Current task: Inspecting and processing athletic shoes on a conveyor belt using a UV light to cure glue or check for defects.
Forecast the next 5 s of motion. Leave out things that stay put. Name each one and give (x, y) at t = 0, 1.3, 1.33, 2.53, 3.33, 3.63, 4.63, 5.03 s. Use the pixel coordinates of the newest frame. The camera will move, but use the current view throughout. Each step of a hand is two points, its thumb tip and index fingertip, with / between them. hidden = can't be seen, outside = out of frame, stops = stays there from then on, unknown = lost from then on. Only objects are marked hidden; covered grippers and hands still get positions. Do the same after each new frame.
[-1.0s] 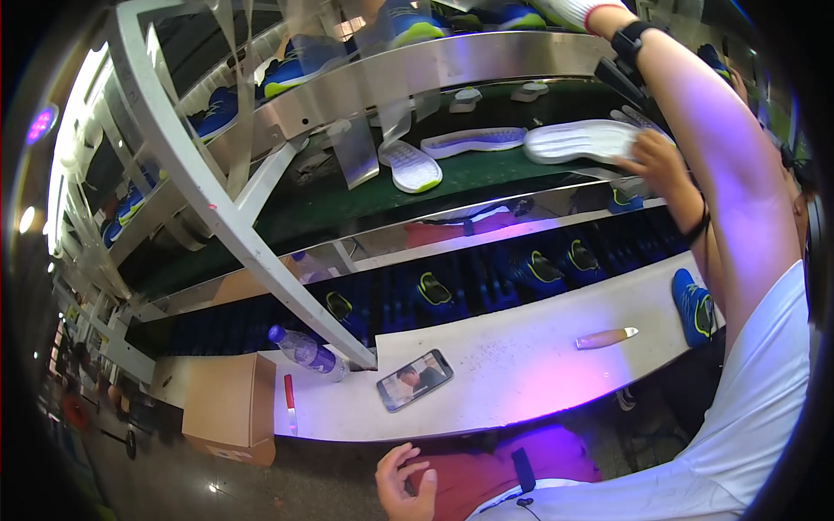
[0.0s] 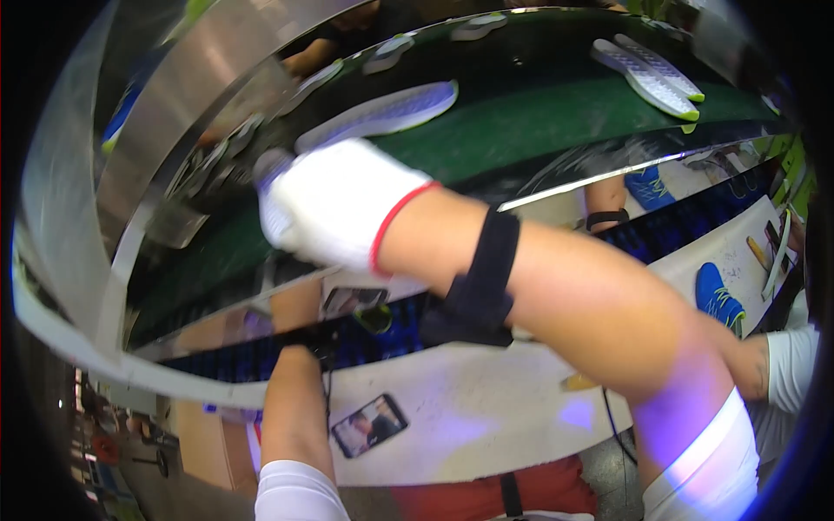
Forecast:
white shoe sole with lime toe: (272, 169) (317, 340) (332, 383) outside outside outside outside outside
blue laced shoe upper on a last: hidden (473, 478) (472, 478) outside outside outside (424, 520) (423, 511)
left hand: (321, 293)/(307, 283) (507, 504)/(528, 485) (509, 501)/(530, 484) outside outside outside outside/(404, 506) outside/(397, 488)
right hand: (301, 218)/(317, 211) (360, 383)/(338, 368) (402, 434)/(383, 423) outside/(526, 511) outside outside (462, 508)/(465, 500) (458, 511)/(462, 508)

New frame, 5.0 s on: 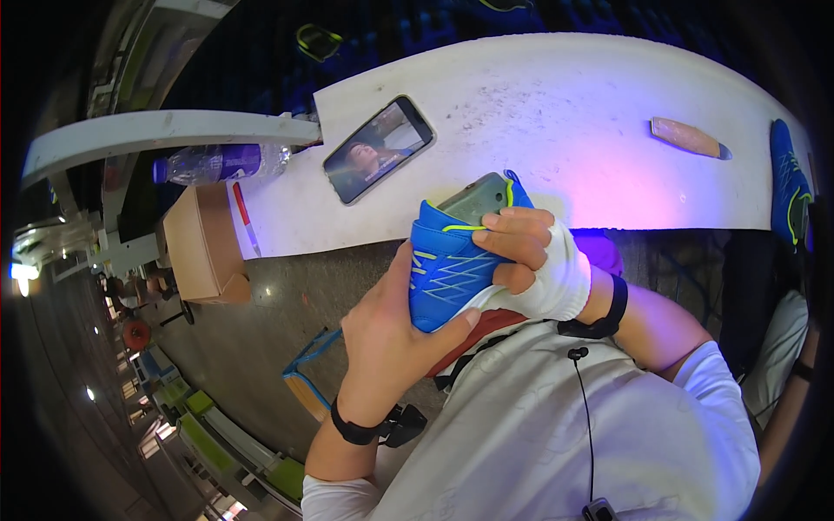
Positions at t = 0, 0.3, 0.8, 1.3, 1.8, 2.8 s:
white shoe sole with lime toe: (480, 302) (544, 303) (604, 319) (605, 338) (655, 272) (646, 179)
blue laced shoe upper on a last: (459, 258) (534, 225) (584, 240) (571, 233) (631, 208) (574, 191)
left hand: (477, 315)/(411, 238) (512, 331)/(501, 235) (585, 301)/(560, 271) (604, 334)/(571, 324) (613, 271)/(613, 245) (596, 268)/(557, 135)
right hand: (491, 283)/(504, 274) (548, 284)/(594, 244) (578, 376)/(615, 294) (577, 383)/(598, 295) (698, 299)/(706, 246) (587, 216)/(579, 114)

